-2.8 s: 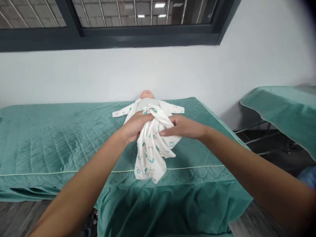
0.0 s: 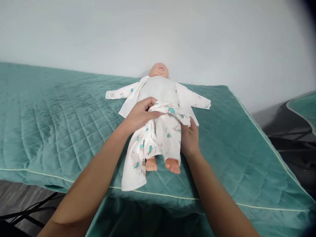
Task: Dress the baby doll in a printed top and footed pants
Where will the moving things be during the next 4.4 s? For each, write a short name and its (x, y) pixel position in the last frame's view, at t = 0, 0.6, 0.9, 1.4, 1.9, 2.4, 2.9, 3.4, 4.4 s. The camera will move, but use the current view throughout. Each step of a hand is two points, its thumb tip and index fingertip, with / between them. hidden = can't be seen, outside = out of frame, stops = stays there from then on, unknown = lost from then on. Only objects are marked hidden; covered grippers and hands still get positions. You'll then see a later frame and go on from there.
white printed baby pants: (157, 137) (145, 137) (149, 136) (152, 135) (151, 135) (149, 136) (148, 140) (161, 135) (154, 167)
left hand: (162, 114)/(159, 109) (149, 108)/(150, 109) (154, 115)/(154, 113) (150, 111)/(151, 111) (149, 116)/(150, 116) (151, 116)/(152, 114) (145, 118)/(145, 117) (158, 130)/(154, 126) (144, 176)/(143, 173)
right hand: (179, 120)/(178, 119) (149, 116)/(152, 117) (161, 104)/(162, 110) (164, 102)/(160, 106) (158, 107)/(158, 110) (150, 117)/(149, 118) (144, 133)/(149, 130) (157, 117)/(155, 114) (155, 140)/(152, 142)

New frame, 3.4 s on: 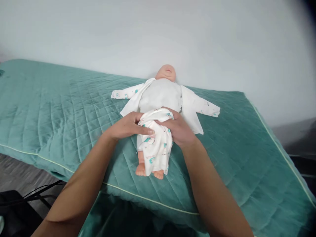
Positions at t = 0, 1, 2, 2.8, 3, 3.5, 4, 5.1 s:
white printed baby pants: (156, 140) (148, 167) (150, 160) (148, 150) (150, 149) (150, 147) (149, 146) (149, 144)
left hand: (152, 134)/(150, 130) (133, 179)/(133, 176) (132, 154)/(132, 154) (139, 114)/(136, 123) (140, 112)/(138, 120) (132, 130)/(131, 137) (133, 134)/(133, 140) (128, 119)/(129, 125)
right hand: (153, 121)/(153, 118) (151, 143)/(148, 145) (151, 142)/(154, 144) (146, 141)/(145, 136) (147, 136)/(147, 133) (149, 129)/(154, 130) (149, 131)/(153, 130) (149, 128)/(153, 127)

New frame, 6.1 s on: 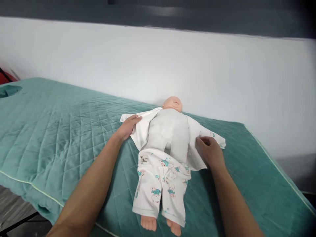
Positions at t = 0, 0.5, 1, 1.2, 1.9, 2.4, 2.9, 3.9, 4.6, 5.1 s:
white printed baby pants: (162, 183) (162, 183) (162, 183) (162, 183) (162, 181) (161, 181) (164, 189) (163, 185) (165, 181) (166, 177)
left hand: (143, 117)/(139, 122) (134, 118)/(130, 121) (131, 127)/(127, 123) (127, 130)/(125, 125) (147, 151)/(146, 150) (145, 153)/(143, 153) (147, 155)/(145, 152) (146, 153)/(141, 149) (146, 149)/(140, 147) (148, 141)/(142, 143)
right hand: (197, 138)/(199, 140) (199, 137)/(200, 136) (211, 139)/(212, 138) (211, 141)/(212, 138) (187, 153)/(186, 154) (185, 161)/(186, 163) (180, 167)/(181, 168) (181, 171)/(184, 168) (185, 152)/(190, 156) (189, 142)/(193, 145)

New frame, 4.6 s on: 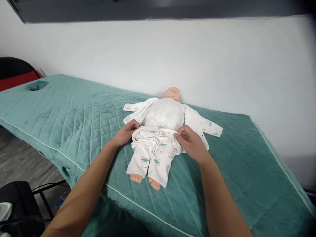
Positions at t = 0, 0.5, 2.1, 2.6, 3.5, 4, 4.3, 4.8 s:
left hand: (142, 130)/(138, 129) (145, 124)/(140, 126) (144, 131)/(147, 126) (149, 127)/(149, 124) (155, 124)/(157, 125) (149, 124)/(148, 121) (147, 119)/(148, 117) (157, 125)/(155, 122)
right hand: (175, 133)/(180, 137) (181, 125)/(185, 128) (177, 136)/(179, 132) (179, 136)/(180, 129) (180, 129)/(182, 129) (181, 126)/(184, 125) (179, 128)/(183, 125) (177, 129)/(180, 130)

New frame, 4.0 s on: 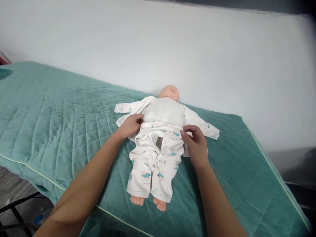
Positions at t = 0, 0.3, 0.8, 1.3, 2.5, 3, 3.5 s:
left hand: (144, 128)/(144, 124) (142, 122)/(143, 119) (154, 129)/(151, 126) (156, 111)/(152, 112) (147, 114)/(147, 113) (147, 119)/(145, 119) (148, 118)/(150, 115)
right hand: (181, 131)/(184, 129) (179, 133)/(182, 129) (177, 134)/(180, 135) (178, 123)/(181, 127) (182, 128)/(183, 123) (181, 129)/(181, 127) (178, 127)/(178, 124)

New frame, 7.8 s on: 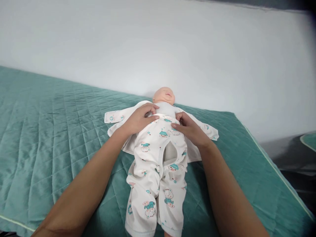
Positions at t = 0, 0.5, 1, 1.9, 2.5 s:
white printed baby pants: (159, 170) (159, 168) (160, 165) (161, 160) (160, 157)
left hand: (158, 117)/(153, 117) (158, 116)/(154, 118) (157, 106)/(153, 109) (154, 103)/(150, 105) (153, 107)/(158, 106)
right hand: (172, 124)/(179, 123) (175, 122)/(182, 128) (171, 107)/(179, 117) (172, 108)/(174, 113) (175, 110)/(170, 108)

